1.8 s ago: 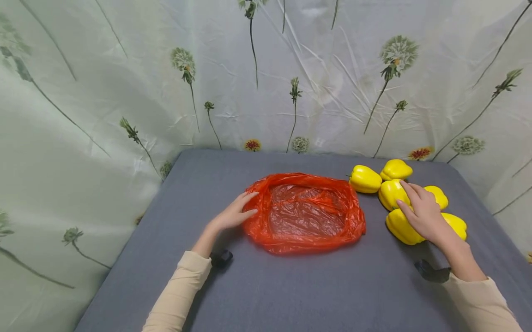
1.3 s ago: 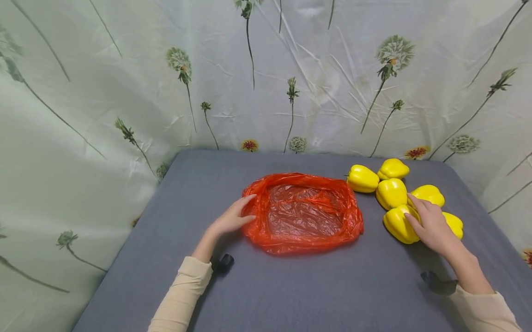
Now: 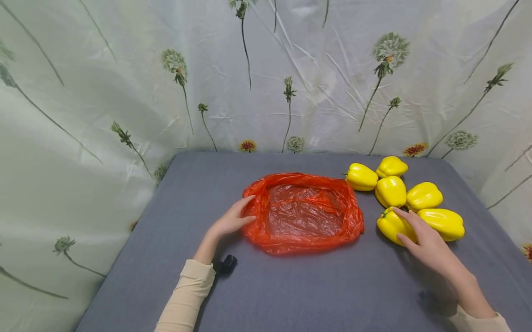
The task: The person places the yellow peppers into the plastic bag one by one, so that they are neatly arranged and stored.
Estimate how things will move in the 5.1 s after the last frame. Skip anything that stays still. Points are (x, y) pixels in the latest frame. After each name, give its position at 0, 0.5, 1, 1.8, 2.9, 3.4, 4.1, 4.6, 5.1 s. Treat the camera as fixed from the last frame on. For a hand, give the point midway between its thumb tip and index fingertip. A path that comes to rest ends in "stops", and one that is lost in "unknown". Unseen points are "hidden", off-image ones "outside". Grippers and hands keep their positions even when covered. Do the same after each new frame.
yellow bell pepper: (396, 226) (396, 229) (397, 224) (378, 209) (335, 196) (314, 194) (295, 192) (290, 192) (287, 192)
right hand: (394, 222) (396, 224) (401, 218) (384, 204) (338, 192) (317, 188) (298, 185) (292, 185) (290, 185)

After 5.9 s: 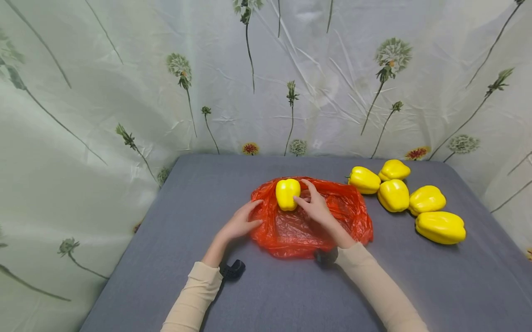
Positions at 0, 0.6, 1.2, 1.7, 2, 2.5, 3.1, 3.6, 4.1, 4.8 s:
right hand: (297, 188) (314, 190) (342, 190) (377, 193) (397, 200) (432, 210) (460, 224) (459, 228) (458, 224) (448, 222)

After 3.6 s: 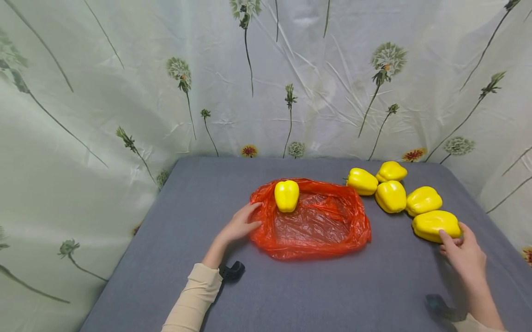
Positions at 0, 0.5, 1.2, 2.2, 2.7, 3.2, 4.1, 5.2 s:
yellow bell pepper: (436, 226) (438, 223) (433, 221) (428, 219) (415, 217) (401, 214) (383, 205) (346, 197)
right hand: (456, 227) (455, 223) (444, 222) (437, 221) (423, 217) (409, 213) (391, 203) (354, 195)

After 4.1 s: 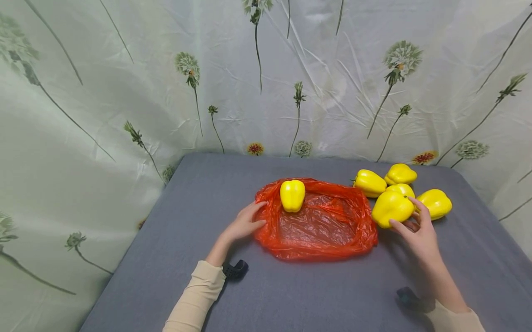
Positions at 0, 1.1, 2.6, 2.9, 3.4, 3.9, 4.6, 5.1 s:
yellow bell pepper: (392, 209) (354, 200) (320, 197) stops
right hand: (400, 207) (361, 198) (325, 191) (324, 191) (325, 191) (325, 191) (326, 191) (331, 191)

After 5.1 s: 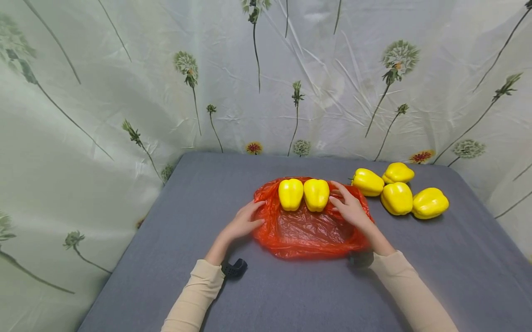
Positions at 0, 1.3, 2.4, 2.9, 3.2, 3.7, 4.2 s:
right hand: (329, 190) (371, 187) (410, 191) (430, 193) (440, 196) (450, 202) (453, 207)

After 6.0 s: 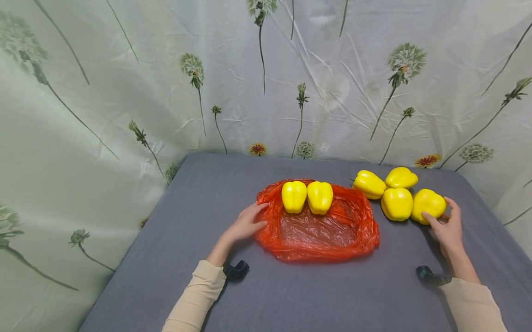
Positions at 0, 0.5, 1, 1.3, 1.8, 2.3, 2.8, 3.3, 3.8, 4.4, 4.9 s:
yellow bell pepper: (428, 206) (431, 207) (430, 206) (433, 206) (430, 203) (425, 201) (410, 200) (393, 200) (373, 201) (353, 204) (351, 205)
right hand: (437, 205) (441, 206) (441, 206) (443, 205) (441, 203) (435, 201) (420, 198) (403, 198) (383, 199) (361, 201) (358, 200)

